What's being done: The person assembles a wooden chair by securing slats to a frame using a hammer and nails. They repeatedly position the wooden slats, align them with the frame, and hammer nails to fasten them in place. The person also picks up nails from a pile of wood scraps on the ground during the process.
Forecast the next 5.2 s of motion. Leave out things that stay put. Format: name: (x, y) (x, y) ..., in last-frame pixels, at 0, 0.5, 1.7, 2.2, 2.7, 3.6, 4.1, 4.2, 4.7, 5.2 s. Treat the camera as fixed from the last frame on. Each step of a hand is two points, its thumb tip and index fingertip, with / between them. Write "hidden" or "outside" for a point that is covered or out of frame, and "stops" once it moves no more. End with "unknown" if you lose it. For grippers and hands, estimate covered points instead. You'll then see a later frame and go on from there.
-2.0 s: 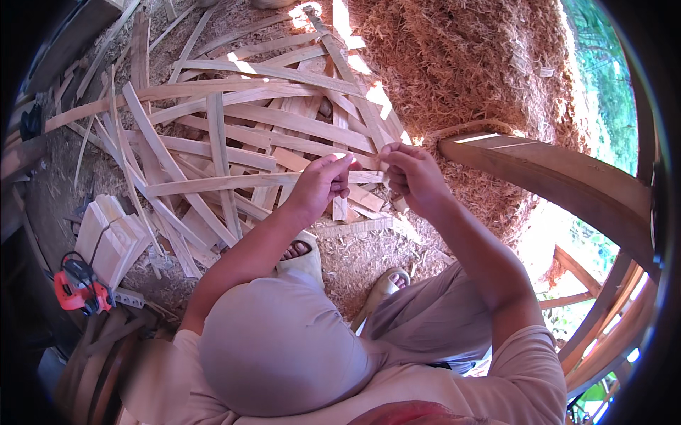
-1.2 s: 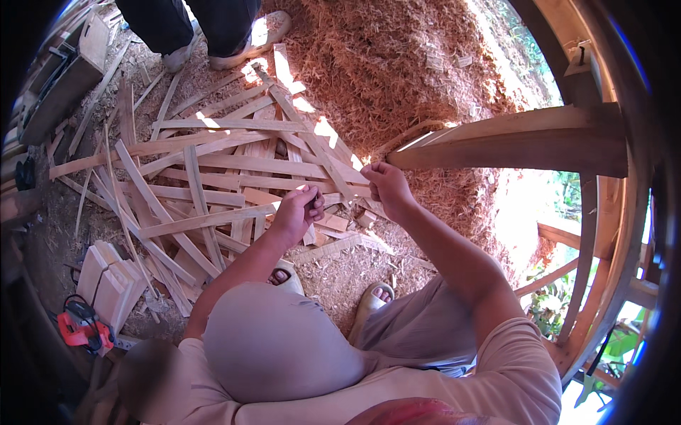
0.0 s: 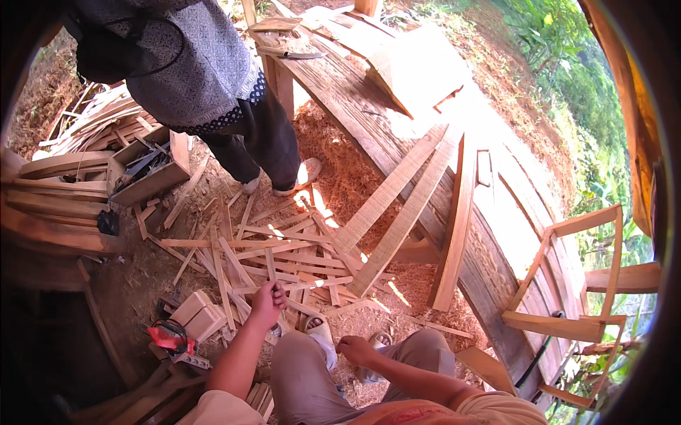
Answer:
pale narrow wooden slat: hidden hidden hidden hidden hidden (576, 294) (576, 294) (576, 294) (576, 294) (557, 291)
left hand: (274, 280)/(276, 289) (259, 382)/(262, 390) (232, 307)/(257, 337) (190, 363)/(204, 381) (288, 346)/(299, 349) (511, 382)/(514, 383) (477, 381)/(473, 387) (478, 350)/(473, 358) (535, 235)/(530, 241) (539, 241)/(525, 239)
right hand: (337, 347)/(339, 348) (376, 233)/(363, 222) (432, 295)/(428, 292) (386, 154)/(380, 161) (455, 405)/(451, 400) (524, 380)/(517, 378) (538, 342)/(534, 343) (539, 343)/(535, 343) (555, 345)/(553, 349) (553, 339)/(551, 347)

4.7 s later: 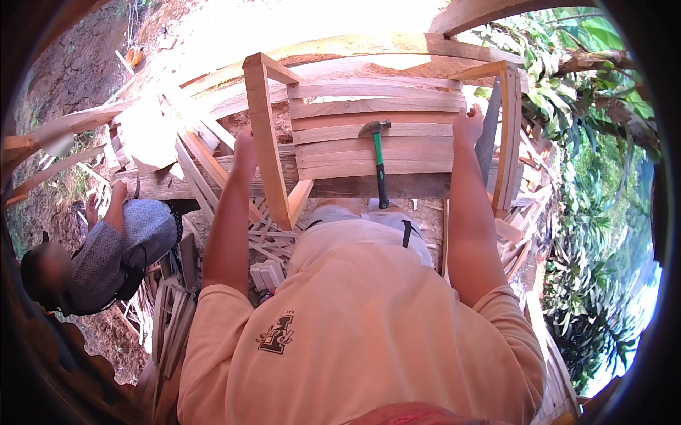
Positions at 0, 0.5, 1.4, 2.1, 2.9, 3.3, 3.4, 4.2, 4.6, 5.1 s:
pale narrow wooden slat: (376, 89) (369, 91) (372, 84) (376, 154) stops
left hand: (261, 128)/(265, 132) (293, 96)/(288, 102) (291, 92)/(287, 92) (295, 159)/(290, 161) (294, 108)/(290, 109) (294, 113)/(287, 110) (293, 116)/(285, 116) stops
right hand: (459, 109)/(469, 110) (458, 101)/(471, 105) (457, 93)/(469, 92) (462, 152)/(471, 154) (459, 100)/(469, 100) (455, 100)/(468, 101) (453, 101)/(469, 104) (449, 106)/(468, 106) (449, 108)/(468, 108) (450, 109)/(464, 112)

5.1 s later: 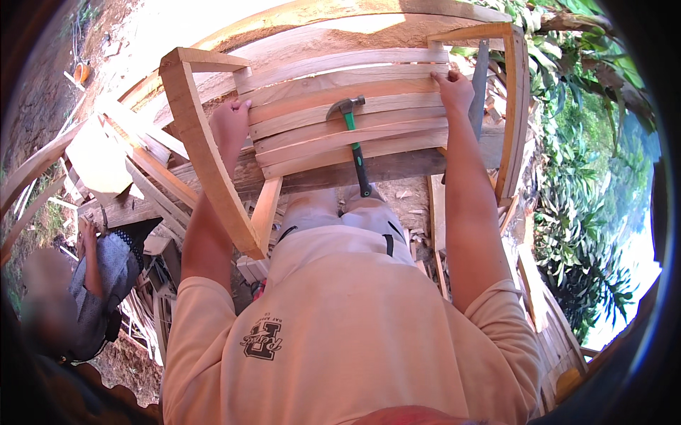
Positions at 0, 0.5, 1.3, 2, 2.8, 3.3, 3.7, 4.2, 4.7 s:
pale narrow wooden slat: (351, 136) (351, 136) (351, 136) (353, 136) (368, 116) (335, 54) stops
left hand: (249, 101)/(241, 108) (248, 98)/(224, 91) (251, 100)/(241, 96) (255, 97)/(244, 99) (241, 97)/(234, 101) (240, 87)/(227, 82) (246, 81)/(238, 81) (244, 83)/(237, 84) (236, 80)/(234, 79)
right hand: (432, 74)/(447, 76) (434, 58)/(456, 56) (425, 55)/(449, 56) (400, 141)/(393, 121) (406, 115)/(403, 98) (373, 58)/(367, 43) (371, 59)/(365, 39) (372, 53)/(366, 41) (371, 48)/(366, 45)

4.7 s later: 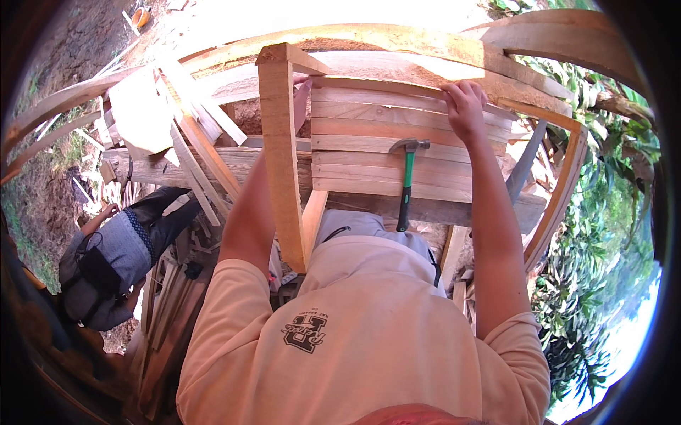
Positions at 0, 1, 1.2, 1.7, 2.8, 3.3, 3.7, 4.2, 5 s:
left hand: (310, 83)/(306, 80) (318, 79)/(303, 86) (315, 78)/(301, 85) (321, 78)/(305, 86) (316, 78)/(297, 92) (322, 75)/(307, 87) (323, 75)/(305, 92) (318, 71)/(309, 70) (316, 73)/(300, 75)
right hand: (446, 93)/(442, 89) (446, 93)/(454, 84) (456, 97)/(472, 88) (452, 102)/(472, 90) (444, 99)/(471, 85) stops

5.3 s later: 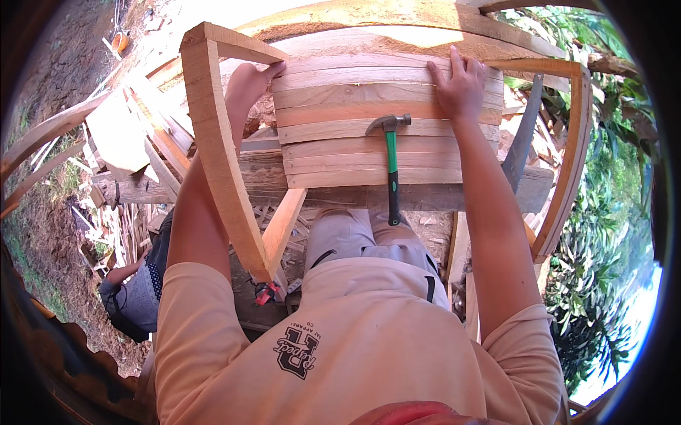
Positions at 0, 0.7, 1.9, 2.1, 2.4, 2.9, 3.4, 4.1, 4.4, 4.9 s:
green-handled claw hammer: (392, 161) (392, 161) (392, 161) (399, 161) (393, 151) (387, 142) (395, 143) (357, 100) (358, 97) (374, 107)
pale narrow wooden slat: (388, 62) (392, 61) (378, 53) (400, 61) (392, 58) stops
left hand: (287, 63)/(267, 77) (284, 63)/(272, 71) (291, 61)/(270, 67) (296, 64)/(286, 71) (249, 107)/(251, 124) (241, 173)/(248, 183) (251, 173)/(257, 170) (254, 194)/(260, 191) (256, 184)/(265, 183) (307, 100)/(298, 101)
right hand: (432, 64)/(456, 49) (430, 65)/(457, 49) (385, 214)/(405, 187) (393, 225)/(409, 206) (399, 202)/(411, 187) (380, 184)/(392, 182) (391, 176)/(396, 174) (382, 131)/(379, 105) (388, 133)/(385, 107) (398, 137)/(395, 111)

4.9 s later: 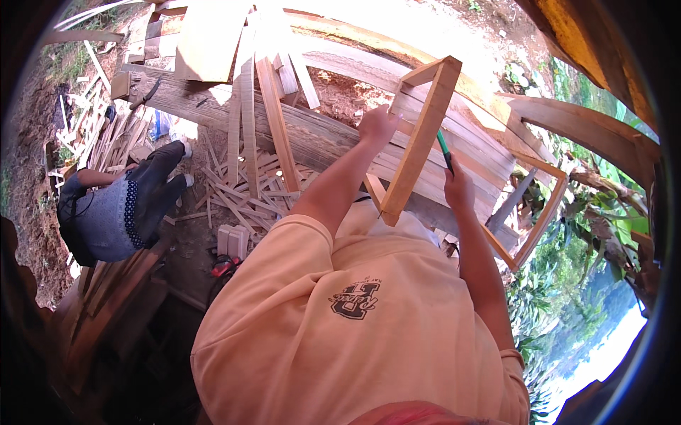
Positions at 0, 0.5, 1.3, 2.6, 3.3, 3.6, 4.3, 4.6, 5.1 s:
green-handled claw hammer: (443, 146) (497, 209) (500, 201) (503, 196) (508, 201) (507, 194) (509, 196) (508, 186) (513, 191)
left hand: (399, 116)/(386, 112) (389, 108)/(379, 107) (391, 113)/(378, 110) (397, 112)/(382, 115) (398, 112)/(383, 111) (399, 113)/(388, 103) (397, 111)/(386, 99) (400, 112)/(391, 90) (399, 111)/(392, 93)
right hand: (447, 170)/(451, 154) (495, 215)/(495, 207) (495, 204)/(491, 206) (495, 205)/(492, 206) (499, 206)/(496, 207) (501, 197)/(498, 200) (503, 196)/(500, 198) (506, 188)/(503, 190) (504, 189)/(502, 192)

